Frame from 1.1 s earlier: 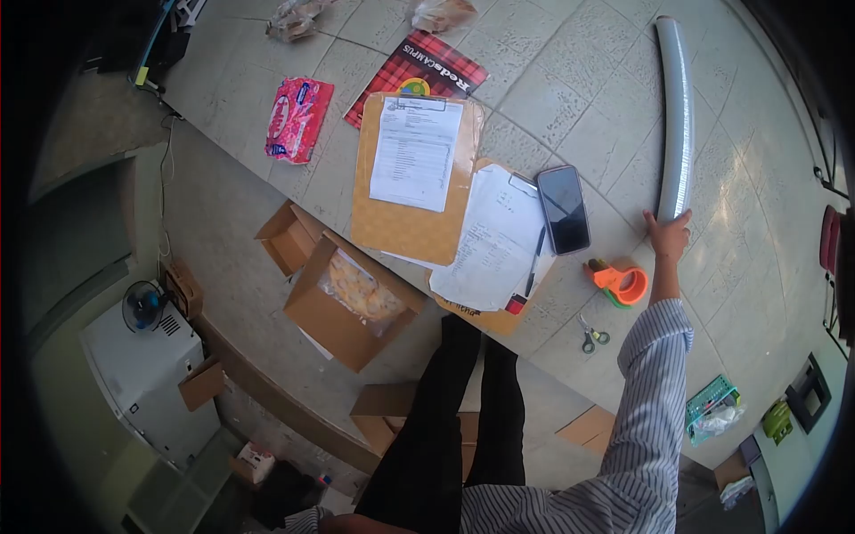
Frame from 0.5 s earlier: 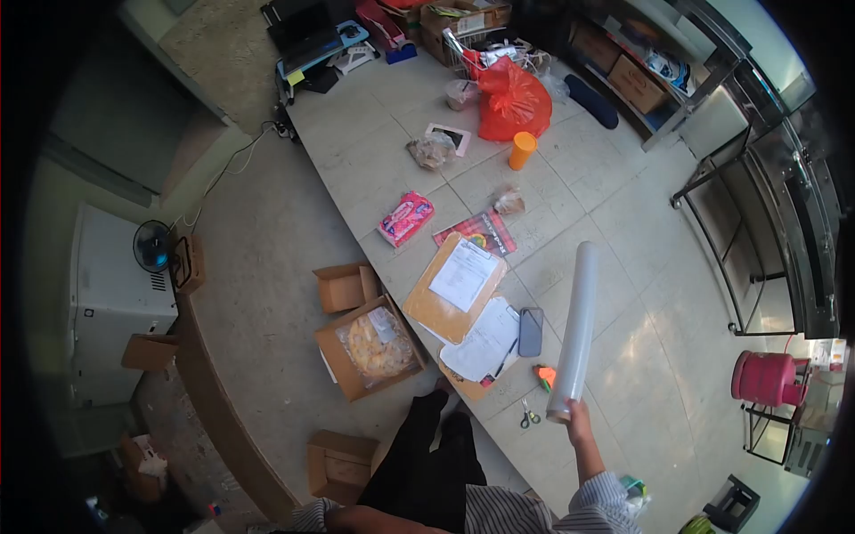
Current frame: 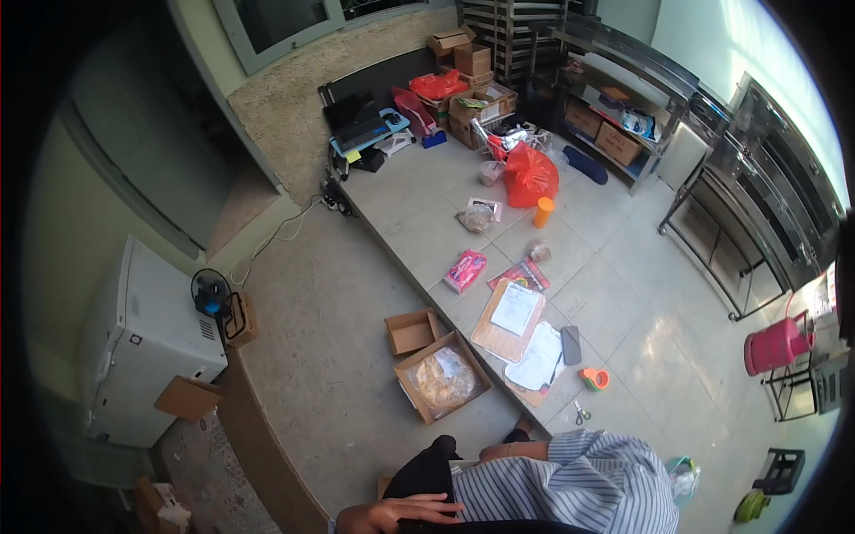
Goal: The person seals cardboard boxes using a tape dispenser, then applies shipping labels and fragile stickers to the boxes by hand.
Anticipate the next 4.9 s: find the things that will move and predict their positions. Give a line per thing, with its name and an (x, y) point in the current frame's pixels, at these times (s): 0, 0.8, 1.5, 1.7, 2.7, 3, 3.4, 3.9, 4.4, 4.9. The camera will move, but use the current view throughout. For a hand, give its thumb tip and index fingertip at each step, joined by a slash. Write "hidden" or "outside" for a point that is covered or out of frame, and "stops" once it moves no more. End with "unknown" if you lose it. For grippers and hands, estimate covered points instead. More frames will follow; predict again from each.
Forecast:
roll of clear stretch film: hidden hidden hidden (579, 495) (592, 510) hidden hidden hidden outside outside
left hand: outside outside (464, 452)/(460, 446) (525, 475)/(518, 468) (570, 519)/(562, 512) (557, 513)/(550, 506) (593, 512)/(584, 507) (618, 521)/(610, 516) outside outside
right hand: (471, 463)/(470, 457) (427, 444)/(434, 440) (529, 511)/(523, 493) (579, 506)/(585, 475) (598, 499)/(595, 501) (647, 493)/(640, 493) (658, 491)/(653, 492) (643, 503)/(638, 505) outside outside

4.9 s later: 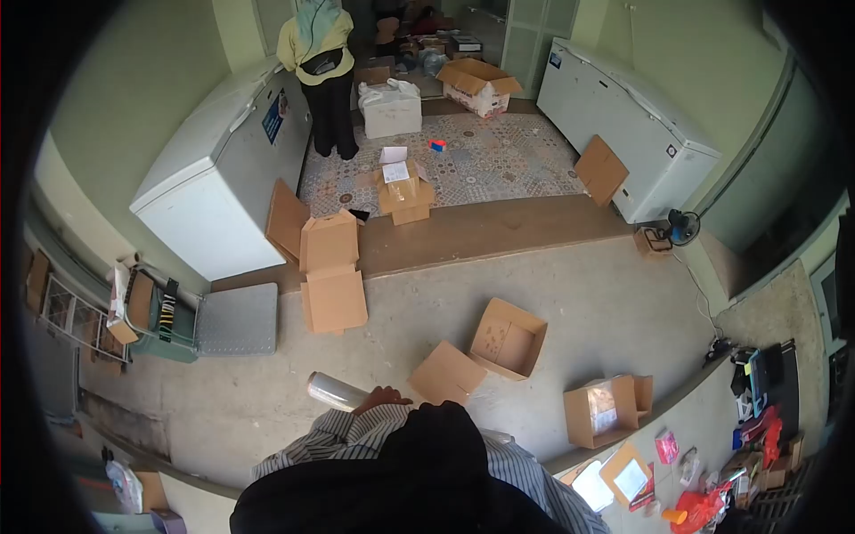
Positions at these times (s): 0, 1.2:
roll of clear stretch film: (350, 396) (554, 279)
left hand: (401, 407)/(403, 400) (583, 277)/(578, 277)
right hand: (449, 421)/(449, 408) (623, 278)/(619, 271)

